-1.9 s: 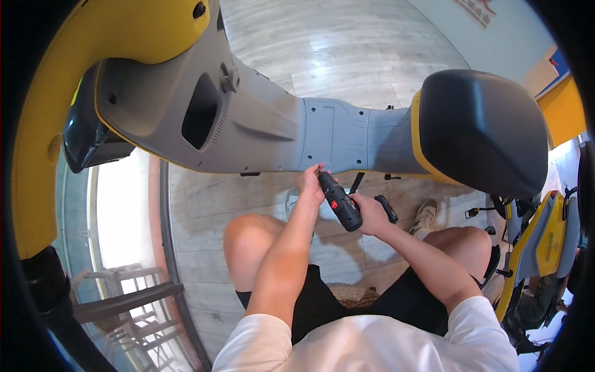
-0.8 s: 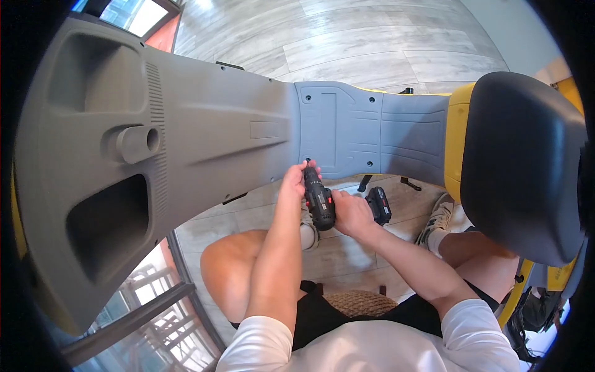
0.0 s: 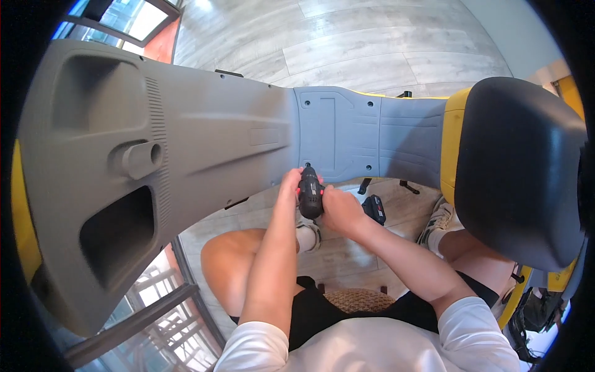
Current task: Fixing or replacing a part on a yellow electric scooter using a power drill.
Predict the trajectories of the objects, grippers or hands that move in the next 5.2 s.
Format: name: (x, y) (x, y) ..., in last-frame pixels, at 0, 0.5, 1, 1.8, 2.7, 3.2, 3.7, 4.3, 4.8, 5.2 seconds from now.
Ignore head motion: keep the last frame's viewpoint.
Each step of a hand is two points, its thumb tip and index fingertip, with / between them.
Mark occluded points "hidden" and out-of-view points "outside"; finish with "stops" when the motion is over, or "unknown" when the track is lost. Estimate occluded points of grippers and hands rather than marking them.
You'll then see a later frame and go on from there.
black and red cordless drill: (311, 197) (305, 186) (302, 187) (291, 188) (292, 189) (288, 189) (278, 197) (347, 234) (376, 244) (386, 257)
left hand: (302, 166)/(312, 172) (319, 175)/(303, 185) (312, 185)/(293, 166) (295, 195)/(289, 169) (297, 196)/(293, 170) (289, 196)/(286, 171) (291, 183)/(282, 171) (336, 130)/(318, 104) (341, 134)/(320, 106) (333, 57)/(338, 77)
right hand: (330, 208)/(331, 199) (314, 201)/(315, 196) (298, 204)/(305, 199) (274, 206)/(280, 206) (271, 207)/(278, 203) (279, 210)/(290, 201) (274, 218)/(287, 203) (348, 257)/(363, 232) (367, 271)/(378, 244) (376, 286)/(387, 251)

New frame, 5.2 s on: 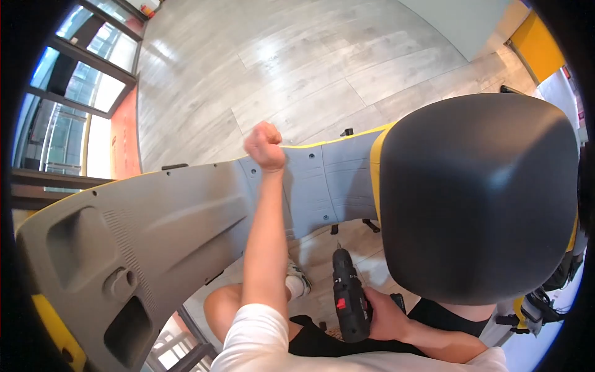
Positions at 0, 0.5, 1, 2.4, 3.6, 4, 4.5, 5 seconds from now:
black and red cordless drill: (351, 303) (359, 288) (314, 295) (290, 310) (334, 273) (325, 287) (328, 291) (329, 290)
left hand: (260, 130)/(272, 145) (257, 149)/(252, 161) (248, 162)/(232, 153) (298, 297)/(290, 291) (332, 278)/(324, 263) (325, 296)/(316, 281) (331, 300)/(321, 287) (330, 300)/(321, 286)
right hand: (346, 330)/(352, 297) (349, 314)/(356, 288) (316, 317)/(319, 295) (463, 242)/(460, 242) (351, 312)/(351, 305) (337, 264)/(336, 259) (346, 269)/(341, 267) (344, 270)/(342, 268)

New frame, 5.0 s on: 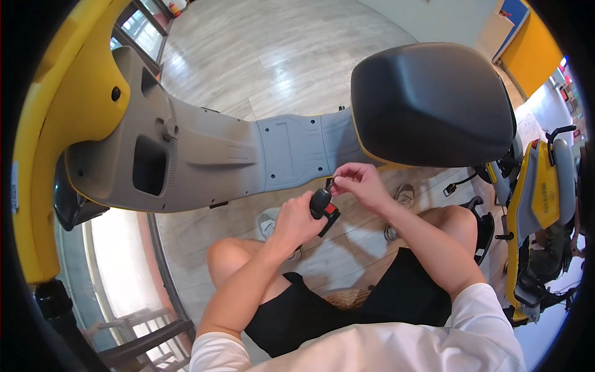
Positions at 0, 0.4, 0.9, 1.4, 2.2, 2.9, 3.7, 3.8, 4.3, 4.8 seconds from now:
black and red cordless drill: (322, 206) (321, 209) (322, 210) (324, 214) (324, 213) (325, 211) (310, 201) (311, 199) (320, 198) (322, 200)
small dark screw: (332, 180) (330, 182) (337, 190) (341, 195) (341, 195) (339, 194) (314, 159) (314, 156) (316, 146) (313, 141)
left hand: (323, 216)/(315, 203) (323, 217)/(315, 205) (324, 220)/(316, 209) (324, 225)/(317, 213) (324, 224)/(317, 213) (325, 222)/(317, 210) (318, 199)/(306, 191) (320, 197)/(307, 191) (334, 186)/(317, 183) (292, 145)/(295, 136)
right hand: (335, 178)/(334, 179) (333, 181)/(332, 181) (338, 188)/(340, 189) (346, 195)/(345, 191) (346, 196)/(341, 189) (344, 193)/(340, 190) (333, 225)/(320, 202) (326, 231)/(318, 204) (329, 210)/(323, 190) (328, 207)/(325, 184)

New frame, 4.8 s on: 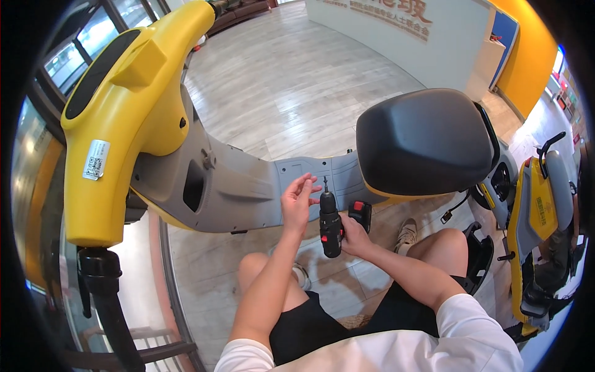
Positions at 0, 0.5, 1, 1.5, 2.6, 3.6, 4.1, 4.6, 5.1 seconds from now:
black and red cordless drill: (332, 230) (331, 235) (331, 241) (316, 220) (323, 192) (320, 178) (311, 188) (312, 188) (322, 217)
small dark screw: (324, 179) (320, 187) (320, 193) (316, 185) (324, 171) stops
left hand: (308, 180)/(310, 173) (318, 183)/(320, 186) (320, 187)/(322, 192) (317, 183)/(318, 190) (320, 175)/(322, 179) (312, 173)/(310, 181) (313, 170)/(317, 180) (314, 167)/(312, 170) (325, 171)/(323, 170)
right hand: (337, 236)/(334, 216) (340, 242)/(334, 221) (339, 254)/(335, 230) (326, 236)/(327, 222) (327, 203)/(330, 197) (310, 186)/(313, 188) (306, 200)/(313, 197) (312, 199)/(318, 198) (330, 229)/(334, 224)

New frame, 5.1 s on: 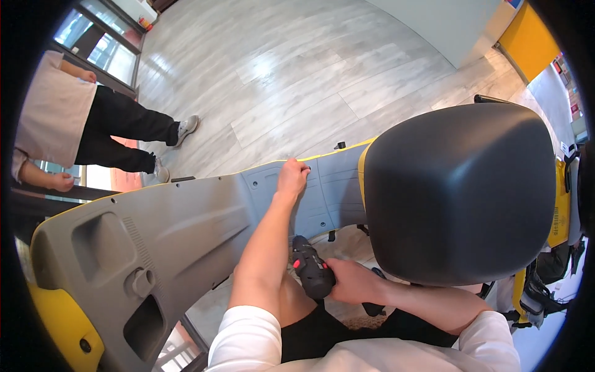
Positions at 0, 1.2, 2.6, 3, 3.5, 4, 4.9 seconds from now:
black and red cordless drill: (313, 271) (312, 282) (313, 287) (312, 287) (312, 287) stops
right hand: (325, 290)/(330, 276) (329, 298)/(328, 281) (333, 301)/(332, 284) (332, 302)/(332, 285) (331, 303)/(333, 286) (333, 303)/(333, 286) (335, 303)/(337, 289)

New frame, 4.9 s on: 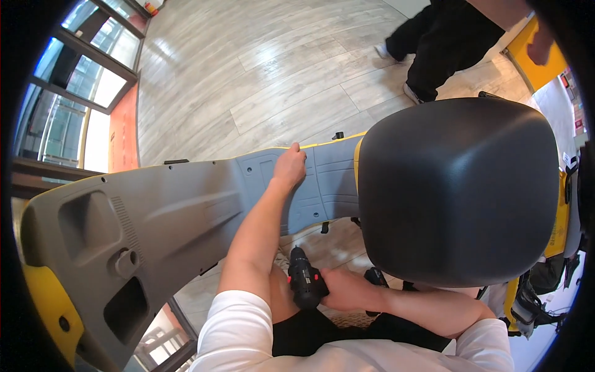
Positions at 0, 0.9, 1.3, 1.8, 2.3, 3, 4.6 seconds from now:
black and red cordless drill: (306, 282) (306, 287) (291, 280) (291, 261) (303, 262) (304, 264) (304, 268)
left hand: (300, 161)/(301, 160) (302, 157)/(296, 155) (292, 159)/(292, 156) (309, 157)/(310, 150) (328, 159)/(328, 153) (317, 155)/(317, 150) (292, 145)/(294, 141)
right hand: (324, 296)/(328, 282) (323, 302)/(327, 287) (309, 296)/(310, 288) (307, 293)/(307, 291) (311, 300)/(312, 296) (312, 305)/(311, 299) (316, 309)/(316, 300)

